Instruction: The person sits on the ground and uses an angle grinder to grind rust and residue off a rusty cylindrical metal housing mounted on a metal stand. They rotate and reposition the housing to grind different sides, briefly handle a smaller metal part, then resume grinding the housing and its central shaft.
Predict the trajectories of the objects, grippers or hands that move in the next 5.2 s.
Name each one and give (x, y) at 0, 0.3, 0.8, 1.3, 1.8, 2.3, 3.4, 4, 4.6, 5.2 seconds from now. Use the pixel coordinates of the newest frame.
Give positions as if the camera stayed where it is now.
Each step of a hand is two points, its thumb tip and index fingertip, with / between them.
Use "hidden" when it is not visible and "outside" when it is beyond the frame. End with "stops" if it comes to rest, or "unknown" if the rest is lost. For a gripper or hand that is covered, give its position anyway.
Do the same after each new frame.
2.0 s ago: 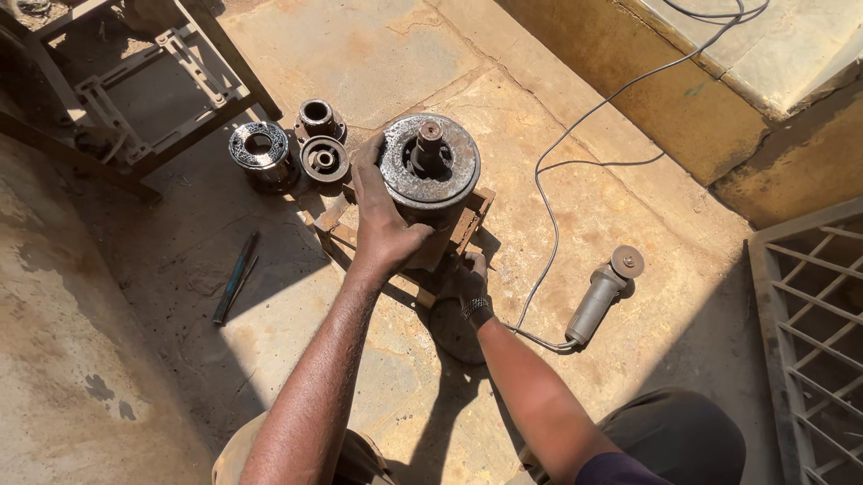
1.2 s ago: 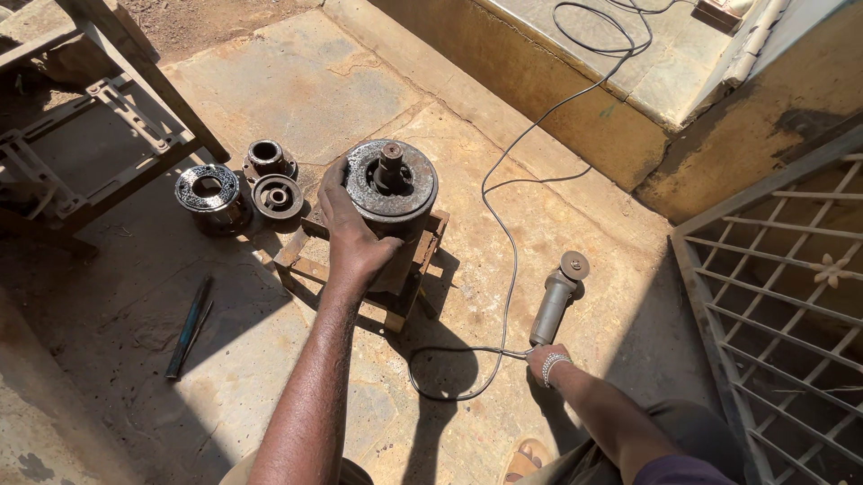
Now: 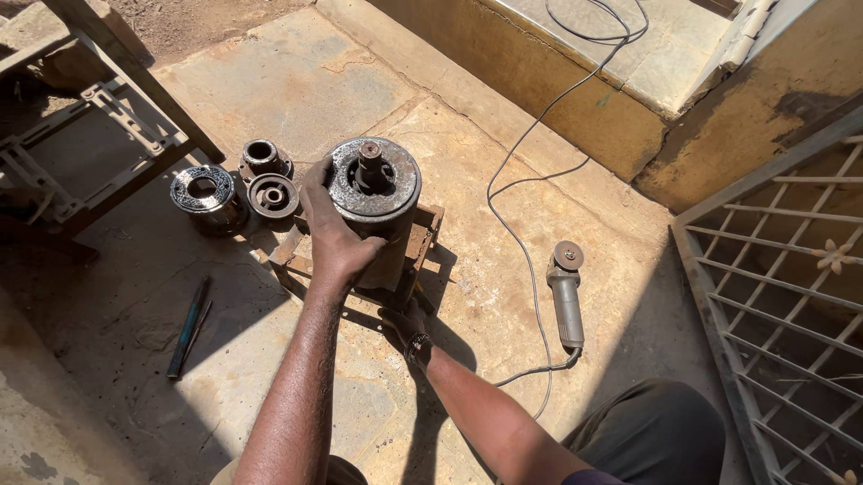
rusty cylindrical housing with shaft: (374, 199) (372, 206) (360, 215) (414, 235) (423, 242) (362, 245) (409, 246) (397, 242) (400, 245) (409, 247)
left hand: (384, 237)/(326, 159) (401, 238)/(337, 168) (385, 247)/(343, 178) (460, 247)/(402, 200) (430, 207)/(409, 184) (319, 193)/(308, 185) (294, 180)/(314, 193) (288, 184)/(292, 184) (373, 259)/(413, 204) (405, 270)/(434, 217)
right hand: (375, 303)/(397, 289) (363, 298)/(403, 254) (367, 303)/(393, 282) (405, 324)/(418, 274) (437, 310)/(448, 277) (410, 321)/(428, 284) (475, 284)/(494, 278) (507, 276)/(501, 240) (486, 247)/(483, 246) (490, 276)/(493, 274)

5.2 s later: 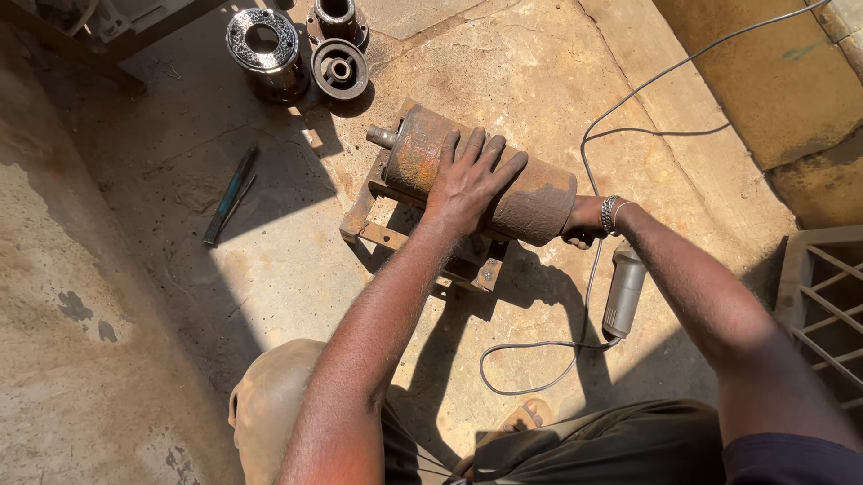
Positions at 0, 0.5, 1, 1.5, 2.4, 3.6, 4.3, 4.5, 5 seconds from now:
rusty cylindrical housing with shaft: (479, 175) (478, 175) (475, 173) (473, 169) (458, 157) (504, 181) (458, 174) stops
long steel chisel: (231, 195) (231, 195) (231, 195) (231, 195) (231, 195) (243, 191) (326, 203) stops
left hand: (468, 203)/(524, 153) (473, 199)/(522, 152) (468, 198)/(521, 154) (466, 225)/(497, 156) (364, 320)/(358, 302) (254, 220)/(228, 219) (481, 160)/(473, 141) (468, 159)/(466, 145) (464, 150)/(457, 139)
right hand: (557, 234)/(561, 230) (548, 228)/(574, 221) (539, 230)/(563, 219) (542, 209)/(560, 203) (534, 225)/(556, 180) (556, 254)/(598, 214) (471, 221)/(470, 220) (478, 215)/(483, 213) (491, 260)/(513, 251)

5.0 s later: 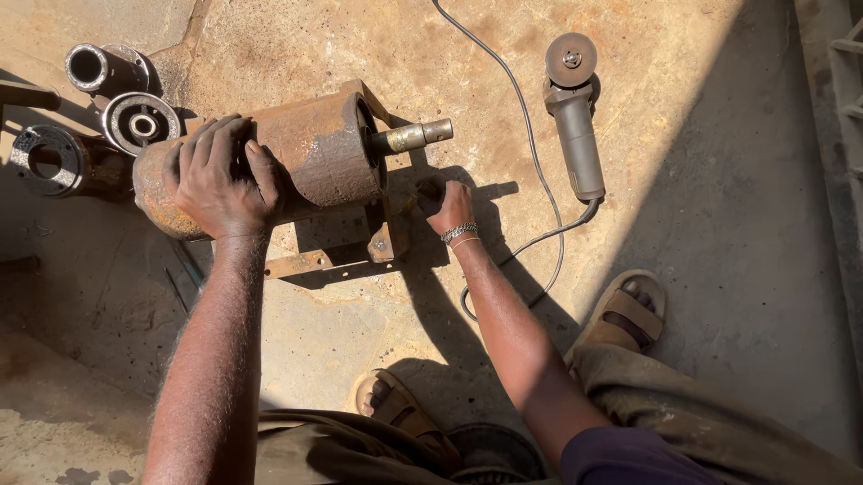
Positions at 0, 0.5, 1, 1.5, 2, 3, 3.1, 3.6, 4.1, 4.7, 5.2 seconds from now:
rusty cylindrical housing with shaft: (267, 164) (269, 163) (269, 163) (266, 162) (268, 159) (268, 162) (268, 161) (266, 162) (265, 161) (268, 163) (301, 154)
yellow flat chisel: (411, 205) (514, 185) (438, 182) (489, 147) (494, 38) (441, 141) (459, 137) (461, 159) (432, 161) (465, 201) (465, 201)
left hand: (246, 141)/(240, 129) (245, 142)/(241, 128) (241, 143)/(238, 125) (243, 142)/(238, 123) (245, 141)/(238, 124) (239, 144)/(236, 124) (239, 144)/(236, 126) (238, 146)/(237, 129) (241, 143)/(237, 125) (260, 135)/(254, 125) (303, 120)/(280, 109)
right hand: (414, 198)/(432, 174) (510, 179)/(551, 175) (467, 169)/(518, 159) (475, 145)/(531, 138) (509, 43)/(559, 44) (457, 133)/(491, 114) (463, 132)/(502, 118) (450, 149)/(496, 136) (432, 155)/(474, 124) (435, 154)/(436, 103) (423, 110)/(432, 113)

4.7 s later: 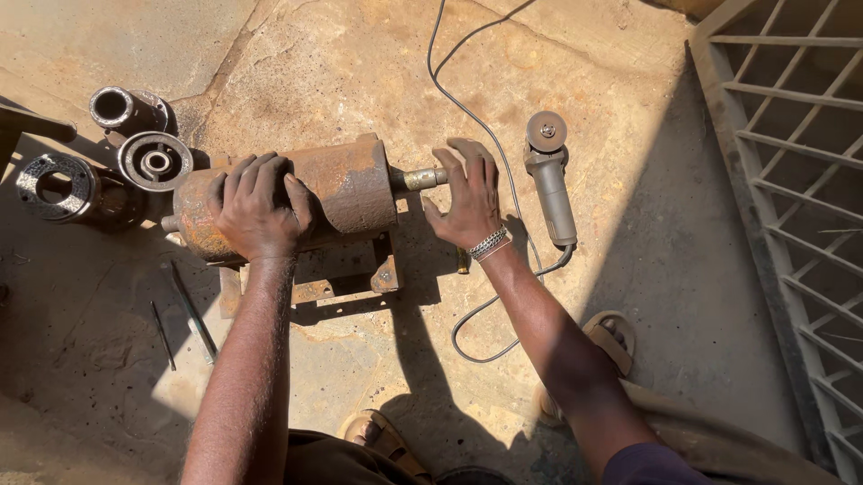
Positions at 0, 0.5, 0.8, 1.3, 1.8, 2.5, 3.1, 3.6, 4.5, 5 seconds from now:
rusty cylindrical housing with shaft: (290, 199) (313, 195) (322, 191) (325, 190) (325, 194) (321, 192) (346, 196) (336, 197) (324, 184) (321, 182)
left hand: (287, 174)/(281, 166) (325, 165)/(303, 155) (330, 161)/(309, 152) (325, 163)/(306, 150) (325, 170)/(307, 157) (207, 183)/(183, 147) (225, 220)/(232, 213) (217, 215)/(225, 198) (211, 217)/(166, 173) (371, 224)/(286, 172)
right hand: (435, 201)/(441, 158) (423, 165)/(431, 168) (421, 193)/(434, 173) (427, 194)/(443, 174) (433, 193)/(448, 170) (431, 190)/(445, 169) (448, 201)/(463, 178) (439, 166)/(445, 162) (417, 173)/(445, 164) (423, 165)/(430, 125)

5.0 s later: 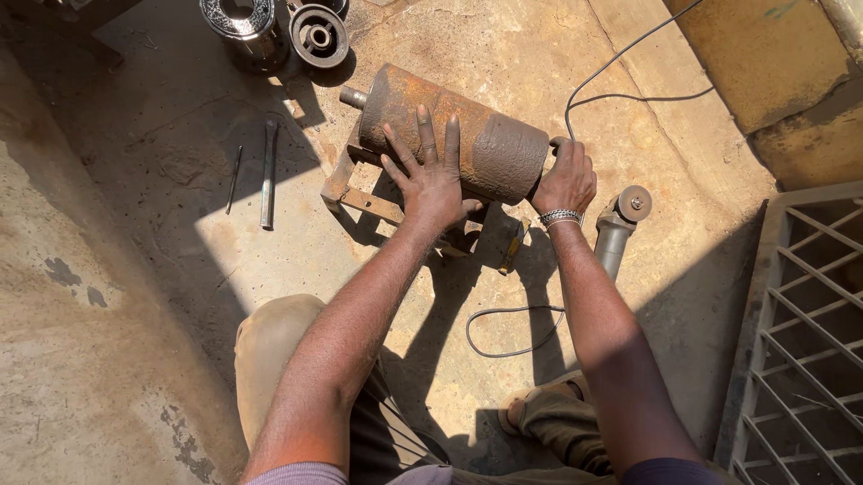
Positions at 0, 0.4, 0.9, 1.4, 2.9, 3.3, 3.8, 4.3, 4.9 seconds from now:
rusty cylindrical housing with shaft: (454, 136) (454, 139) (439, 139) (431, 139) (522, 201) (522, 176) (507, 166) (517, 136) (507, 162)
left hand: (475, 193)/(448, 112) (468, 196)/(452, 132) (440, 188)/(440, 137) (440, 178)/(400, 115) (458, 153)/(479, 171) (440, 159)/(432, 177) (421, 156)/(426, 160) (517, 90)/(517, 27) (507, 166)/(473, 92)
right hand: (533, 172)/(561, 145) (509, 257)/(537, 249) (494, 269)/(522, 256) (569, 211)/(553, 195) (633, 166)/(644, 201) (605, 127)/(613, 158) (536, 110)/(550, 136) unknown

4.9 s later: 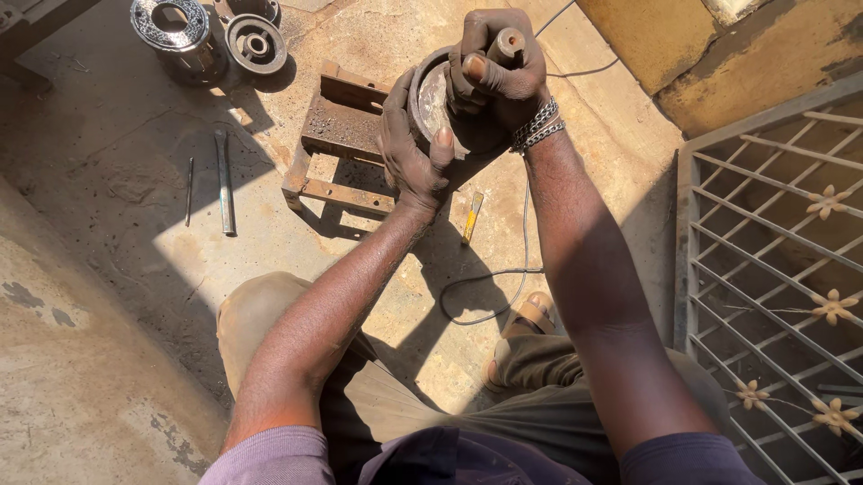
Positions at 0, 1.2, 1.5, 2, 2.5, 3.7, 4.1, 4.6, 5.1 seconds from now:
rusty cylindrical housing with shaft: (448, 121) (455, 98) (450, 104) (442, 121) (445, 116) (448, 115) stops
grey corded angle grinder: hidden hidden (560, 194) (555, 206) (551, 200) (663, 169) (635, 162) (617, 161) (607, 96)
left hand: (448, 126)/(409, 69) (490, 139)/(402, 34) (480, 142)/(399, 51) (464, 174)/(383, 79) (467, 175)/(386, 77) (473, 156)/(399, 69) (478, 148)/(408, 62) (473, 154)/(401, 67) (480, 154)/(405, 64)
right hand: (471, 63)/(485, 66) (645, 35)/(609, 1) (542, 187)/(556, 196) (531, 225)/(561, 225) (530, 207)/(528, 210) (676, 200)/(657, 147) (662, 187)/(642, 153) (663, 170)/(615, 147) (601, 151)/(662, 92)

